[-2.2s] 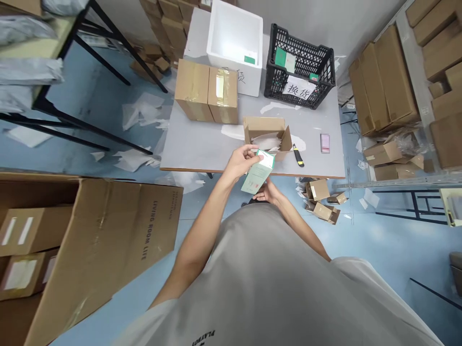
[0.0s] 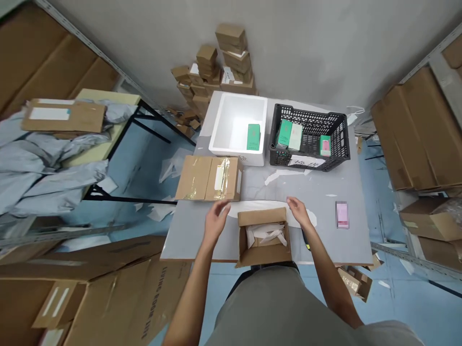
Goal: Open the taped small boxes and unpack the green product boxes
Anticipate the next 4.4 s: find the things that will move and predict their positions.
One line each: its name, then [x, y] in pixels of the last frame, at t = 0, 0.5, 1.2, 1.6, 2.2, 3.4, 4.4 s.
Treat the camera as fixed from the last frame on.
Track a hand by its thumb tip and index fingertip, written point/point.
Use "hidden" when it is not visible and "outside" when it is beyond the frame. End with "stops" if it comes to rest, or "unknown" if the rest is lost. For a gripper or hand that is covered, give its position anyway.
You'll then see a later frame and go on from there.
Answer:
open cardboard box with packing paper: [264, 237] [267, 250] [349, 316] [397, 330] [399, 315] stops
left hand: [231, 205]/[229, 203] [236, 234]/[245, 236] [324, 290]/[321, 288] [384, 295]/[375, 296] [365, 289]/[360, 292] [229, 264]/[235, 255] [210, 194]/[197, 180]
right hand: [284, 199]/[285, 201] [292, 236]/[290, 242] [382, 317]/[370, 314] [442, 343]/[429, 345] [424, 334]/[415, 325] [306, 243]/[308, 238] [287, 235]/[297, 229]

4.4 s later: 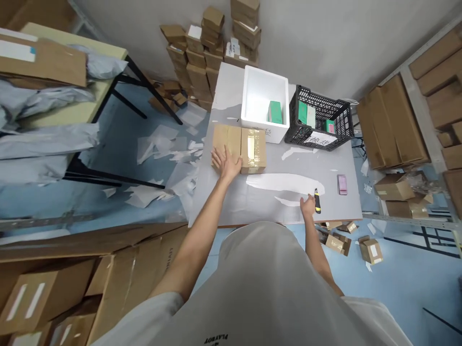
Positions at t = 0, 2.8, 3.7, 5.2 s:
taped cardboard box with white label: [226, 145] [272, 201] stops
right hand: [303, 198]/[308, 194] [290, 199]/[286, 199] [295, 201]/[292, 201] [288, 200]/[285, 203]

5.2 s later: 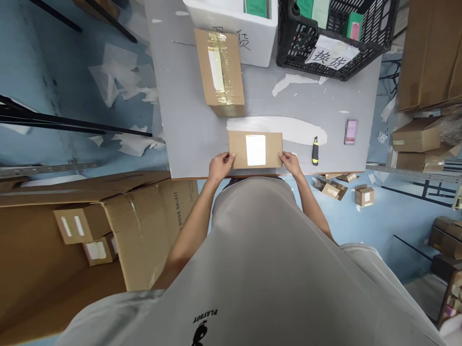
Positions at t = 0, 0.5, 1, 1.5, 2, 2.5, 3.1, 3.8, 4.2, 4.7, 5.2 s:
taped cardboard box with white label: [256, 151] [256, 154] [254, 152] [253, 157] [253, 157] [248, 155] [263, 152] [261, 151] [253, 145] [273, 142] [254, 154]
left hand: [235, 153]/[233, 156] [231, 168]/[235, 166] [228, 153]/[227, 154] [229, 157]/[226, 155] [237, 175]/[235, 163] [229, 157]/[229, 157] [249, 164]/[243, 151] [250, 159]/[242, 149] [245, 153]/[236, 146] [254, 144]/[251, 150] [233, 157]/[230, 151]
right hand: [277, 152]/[275, 155] [279, 167]/[275, 163] [279, 149]/[278, 154] [275, 155]/[279, 154] [271, 171]/[273, 158] [270, 153]/[269, 156] [285, 153]/[289, 150] [271, 152]/[273, 136] [264, 151]/[263, 134] [296, 148]/[297, 136] [277, 154]/[274, 147]

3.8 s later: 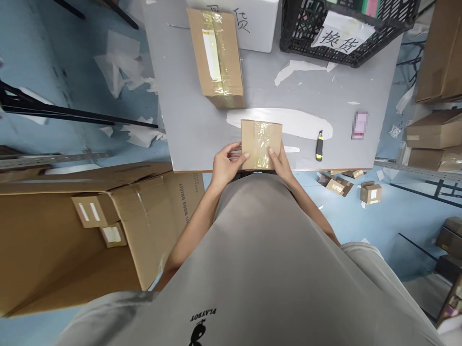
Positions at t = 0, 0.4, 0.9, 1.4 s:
taped cardboard box with white label: [261, 145] [252, 139] [274, 136] [254, 148]
left hand: [249, 153]/[242, 143] [244, 147]/[235, 140] [254, 138]/[252, 143] [233, 151]/[230, 145]
right hand: [270, 147]/[274, 130] [263, 145]/[263, 127] [297, 143]/[300, 130] [278, 149]/[275, 141]

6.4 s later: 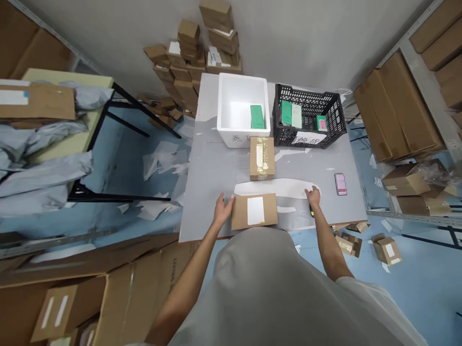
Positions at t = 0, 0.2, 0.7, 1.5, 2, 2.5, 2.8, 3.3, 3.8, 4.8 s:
black and yellow utility knife: [312, 206] [313, 204] [297, 202] [282, 215] [263, 213] [234, 229] [233, 228] [232, 227] [230, 226] [279, 215]
left hand: [235, 194]/[226, 191] [234, 208]/[227, 207] [237, 199]/[236, 201] [232, 220]/[228, 211] [235, 228]/[234, 217] [237, 230]/[238, 216] [238, 229]/[239, 216] [237, 229]/[239, 215] [236, 229]/[237, 216] [231, 219]/[230, 216]
right hand: [304, 190]/[309, 186] [312, 201]/[318, 198] [292, 195]/[292, 200] [280, 202]/[278, 204] [264, 211]/[267, 210] [238, 229]/[241, 222] [238, 228]/[241, 221] [237, 227]/[240, 220] [236, 225]/[239, 221] [279, 220]/[276, 210]

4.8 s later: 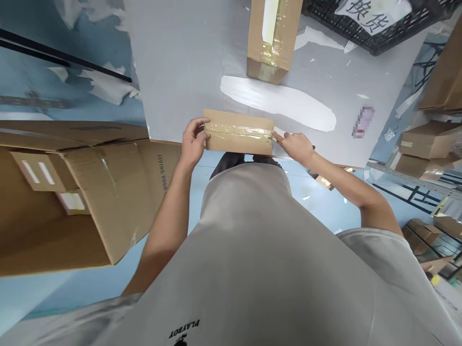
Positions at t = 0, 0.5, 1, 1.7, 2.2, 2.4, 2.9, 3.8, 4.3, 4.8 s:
taped cardboard box with white label: [238, 133] [237, 135] [239, 134] [242, 132] [229, 128] [245, 126] [287, 129] [311, 137] [298, 135] [281, 136]
black and yellow utility knife: [278, 139] [277, 142] [284, 143] [288, 137] [274, 139] [288, 141] [312, 152] [356, 123] [336, 131] [299, 145]
right hand: [276, 144]/[274, 132] [280, 143]/[271, 136] [284, 144]/[279, 136] [279, 128]/[278, 135] [261, 125]/[268, 135] [274, 125]/[281, 137] [302, 137]/[303, 146] [354, 122]/[354, 121] unknown

